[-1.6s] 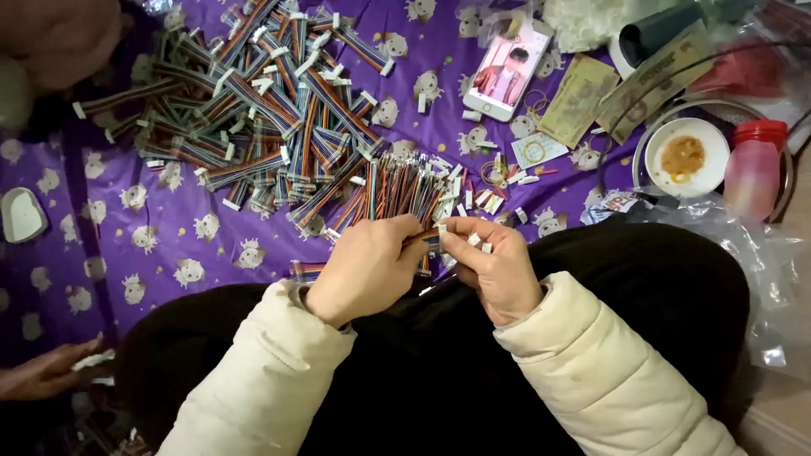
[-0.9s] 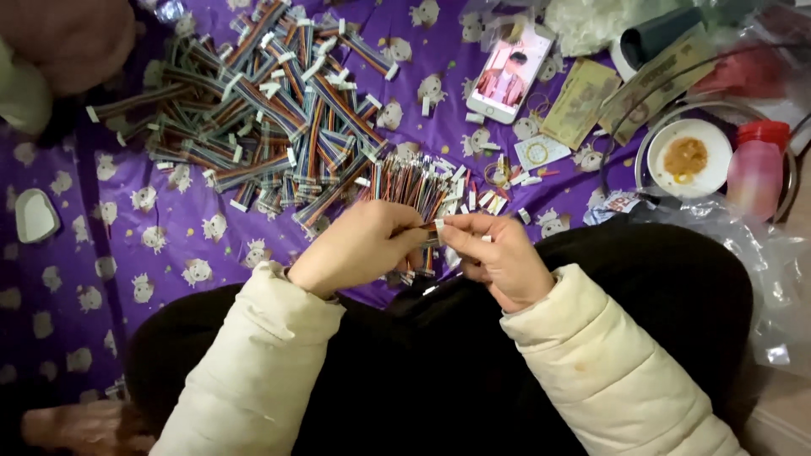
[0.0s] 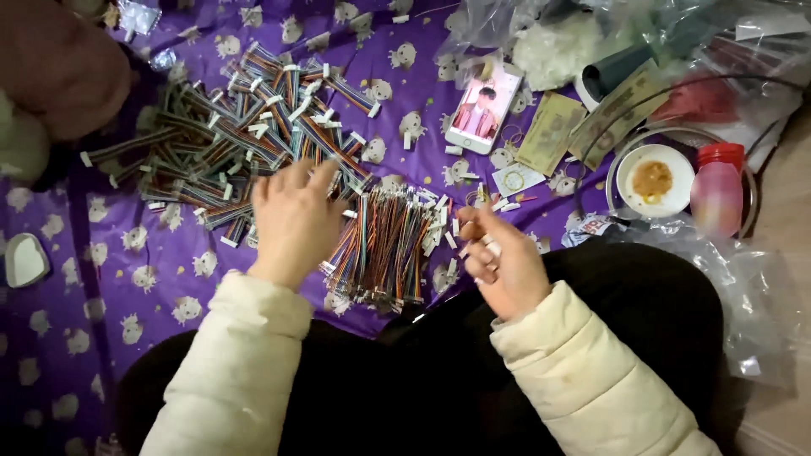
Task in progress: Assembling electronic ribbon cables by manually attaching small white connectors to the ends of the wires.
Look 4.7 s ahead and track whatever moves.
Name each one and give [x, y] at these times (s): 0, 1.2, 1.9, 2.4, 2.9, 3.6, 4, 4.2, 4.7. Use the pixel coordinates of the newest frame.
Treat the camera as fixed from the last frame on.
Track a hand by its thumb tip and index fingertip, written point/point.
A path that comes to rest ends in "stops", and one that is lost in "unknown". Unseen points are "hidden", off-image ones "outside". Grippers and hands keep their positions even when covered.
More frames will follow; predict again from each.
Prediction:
rainbow ribbon cable: hidden [432, 249] [412, 244] [449, 209] [412, 190] [393, 213] [414, 317] [418, 322] [421, 310]
handful of white connectors: [488, 250] [461, 280] hidden hidden hidden [464, 275] [469, 274] [471, 273] [478, 272]
left hand: [340, 205]/[332, 165] [427, 256]/[438, 239] [403, 256]/[395, 248] [407, 215]/[437, 241] [433, 228]/[442, 239] [372, 178]/[393, 178] [459, 270]/[442, 295] [467, 270]/[453, 297] [458, 270]/[459, 284]
right hand: [482, 204]/[461, 209] [442, 225]/[446, 277] [422, 289]/[452, 308] [431, 261]/[452, 281] [439, 265]/[438, 271] [423, 275]/[440, 289] [465, 229]/[449, 250] [451, 238]/[439, 248] [464, 238]/[456, 253]

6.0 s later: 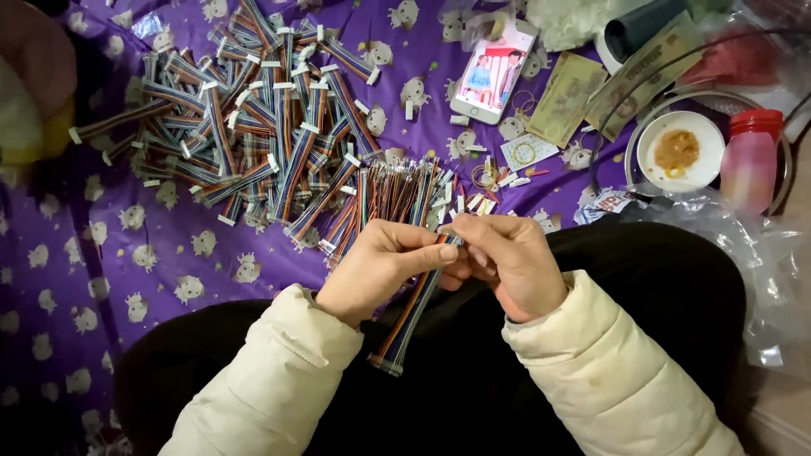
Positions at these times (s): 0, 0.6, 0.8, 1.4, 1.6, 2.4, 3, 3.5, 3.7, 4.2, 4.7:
rainbow ribbon cable: [417, 301] [394, 267] [388, 288] [382, 291] [374, 294] [373, 296] [385, 292] [390, 290] [418, 269] [379, 285] [392, 273]
small white connector: hidden [471, 224] [448, 225] [436, 245] [447, 250] [447, 260] [446, 259] [444, 258] [448, 259] [446, 253] [454, 247]
handful of white connectors: hidden [480, 248] [477, 251] hidden hidden hidden [488, 255] [493, 263] [489, 256] stops
left hand: [457, 253]/[462, 264] [426, 215]/[440, 223] [438, 261]/[442, 279] [431, 272]/[434, 290] [423, 281]/[424, 295] [423, 279]/[424, 293] [421, 277]/[427, 292] [422, 276]/[428, 290] [421, 277]/[430, 286] [425, 265]/[434, 279] [418, 246]/[426, 247]
right hand: [469, 220]/[489, 265] [478, 227]/[451, 201] [452, 233]/[440, 214] [449, 261]/[436, 245] [461, 257]/[447, 242] [456, 263]/[442, 247] [449, 265]/[443, 252] [443, 269]/[441, 253] [451, 268]/[447, 256] [442, 258]/[440, 245] [453, 250]/[447, 239]

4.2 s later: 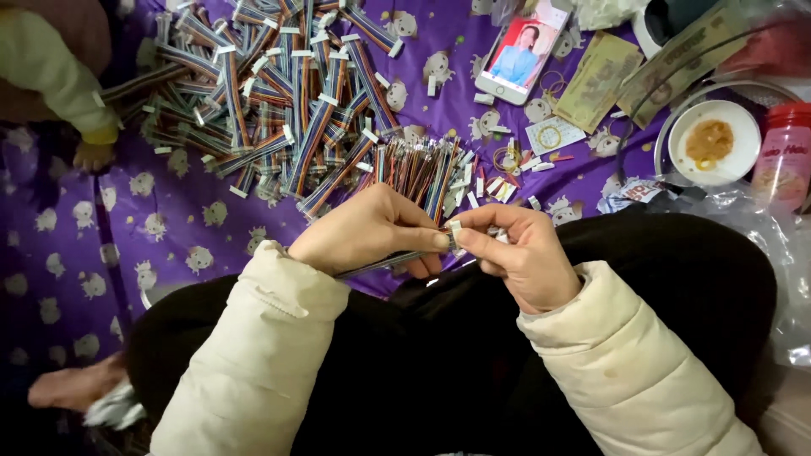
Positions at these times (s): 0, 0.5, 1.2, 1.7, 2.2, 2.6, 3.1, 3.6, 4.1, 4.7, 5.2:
rainbow ribbon cable: [387, 262] [401, 250] [420, 243] [435, 228] [438, 223] [321, 116] stops
rainbow ribbon cable: hidden hidden hidden hidden hidden hidden hidden [466, 161] [451, 136] [424, 153] [446, 219]
small white connector: [455, 233] [464, 227] [464, 227] [466, 224] [464, 215] [324, 63] stops
left hand: [437, 240]/[445, 255] [431, 221]/[438, 223] [434, 234]/[442, 236] [448, 241]/[448, 245] [448, 234]/[440, 244] [405, 195]/[398, 174] [422, 193]/[424, 173] [439, 161]/[434, 174] [469, 186]/[473, 193] [433, 137]/[451, 146] [448, 147]/[459, 143]
right hand: [454, 236]/[451, 222] [466, 227]/[459, 216] [464, 227]/[461, 219] [467, 225]/[464, 217] [469, 218]/[465, 212] [517, 176]/[502, 179] [480, 184]/[468, 196] [471, 198]/[468, 216] [452, 224]/[461, 259] [446, 231]/[468, 264] [447, 225]/[438, 223]

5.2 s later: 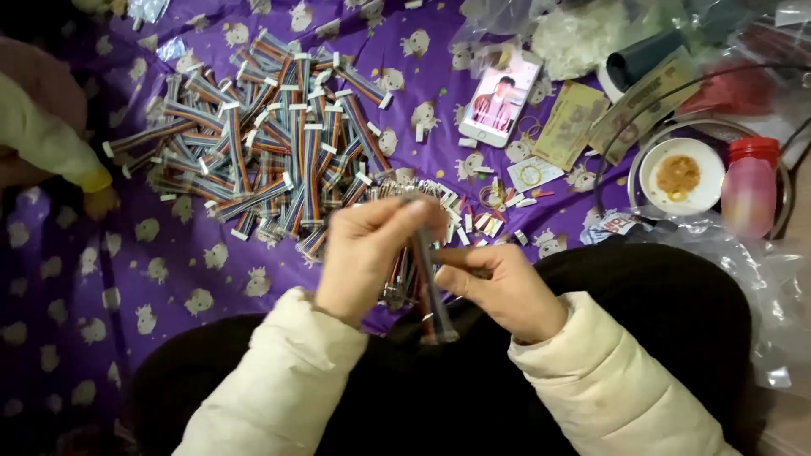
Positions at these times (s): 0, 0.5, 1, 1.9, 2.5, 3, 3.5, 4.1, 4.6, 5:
rainbow ribbon cable: [428, 272] [456, 286] [452, 283] [455, 279] [452, 281] [450, 283] [450, 278] [423, 306] [428, 318] [431, 314]
left hand: [426, 206]/[437, 200] [450, 234]/[456, 233] [445, 221]/[459, 223] [430, 230]/[450, 238] [439, 230]/[463, 217] [450, 233]/[469, 230] [450, 226]/[462, 219] [468, 264]/[478, 259] [479, 268]/[482, 283] [474, 264]/[474, 286]
right hand: [431, 275]/[424, 273] [436, 269]/[456, 300] [436, 270]/[452, 303] [438, 264]/[453, 296] [437, 267]/[459, 305] [435, 272]/[447, 300] [438, 269]/[447, 296] [465, 244]/[454, 246] [469, 233]/[468, 255] [473, 231]/[463, 249]

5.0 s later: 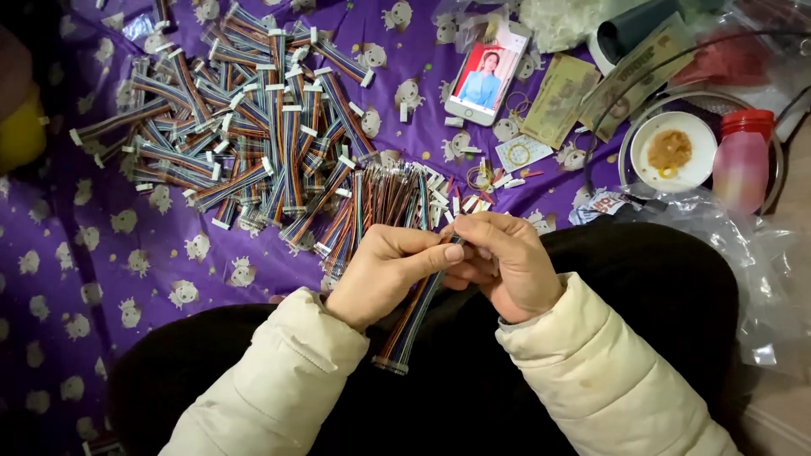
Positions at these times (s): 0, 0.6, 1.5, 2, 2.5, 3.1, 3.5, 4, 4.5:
rainbow ribbon cable: [419, 304] [414, 307] [385, 268] [378, 272] [374, 287] [374, 291] [377, 298] [382, 290] [374, 300]
small white connector: hidden hidden hidden [443, 219] [429, 233] [434, 232] [434, 241] [445, 239] [447, 257]
left hand: [464, 251]/[464, 274] [450, 247]/[451, 266] [409, 204]/[420, 208] [422, 226]/[430, 239] [424, 255]/[431, 269] [430, 254]/[432, 278] [438, 268]/[439, 288] [434, 267]/[433, 286] [427, 277]/[427, 294]
right hand: [463, 216]/[453, 235] [457, 221]/[445, 231] [474, 230]/[455, 204] [455, 228]/[431, 208] [432, 242]/[424, 245] [437, 250]/[425, 227] [442, 250]/[428, 243] [454, 241]/[442, 231] [454, 256]/[440, 244]

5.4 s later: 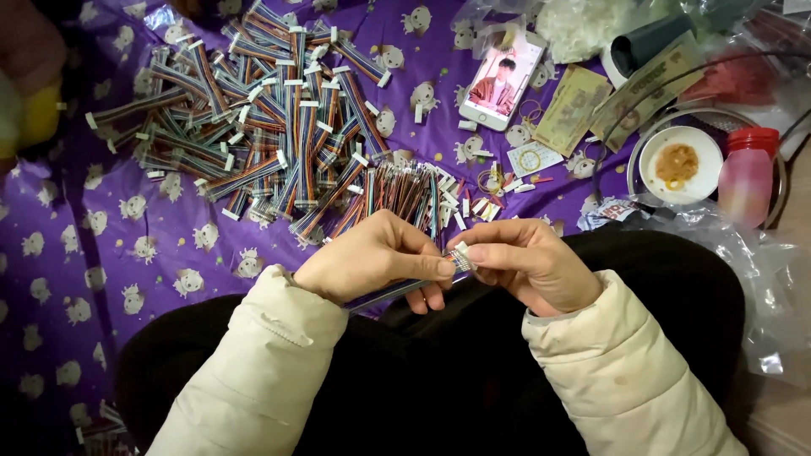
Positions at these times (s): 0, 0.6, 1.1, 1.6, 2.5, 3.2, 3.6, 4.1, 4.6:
rainbow ribbon cable: [390, 293] [390, 294] [391, 295] [391, 295] [419, 272] [413, 264] [416, 268] [414, 271] [423, 263]
left hand: [447, 271]/[446, 287] [446, 273]/[441, 290] [444, 281]/[439, 293] [443, 274]/[441, 291] [445, 261]/[446, 272] [442, 234]/[454, 228] [437, 248]/[445, 236] [437, 249]/[444, 245] [435, 249]/[436, 253]
right hand: [477, 256]/[462, 241] [470, 257]/[459, 240] [470, 258]/[461, 242] [467, 253]/[459, 239] [459, 248]/[455, 237] [470, 238]/[458, 231] [471, 240]/[460, 233] [468, 242]/[457, 233] [463, 247]/[457, 240]

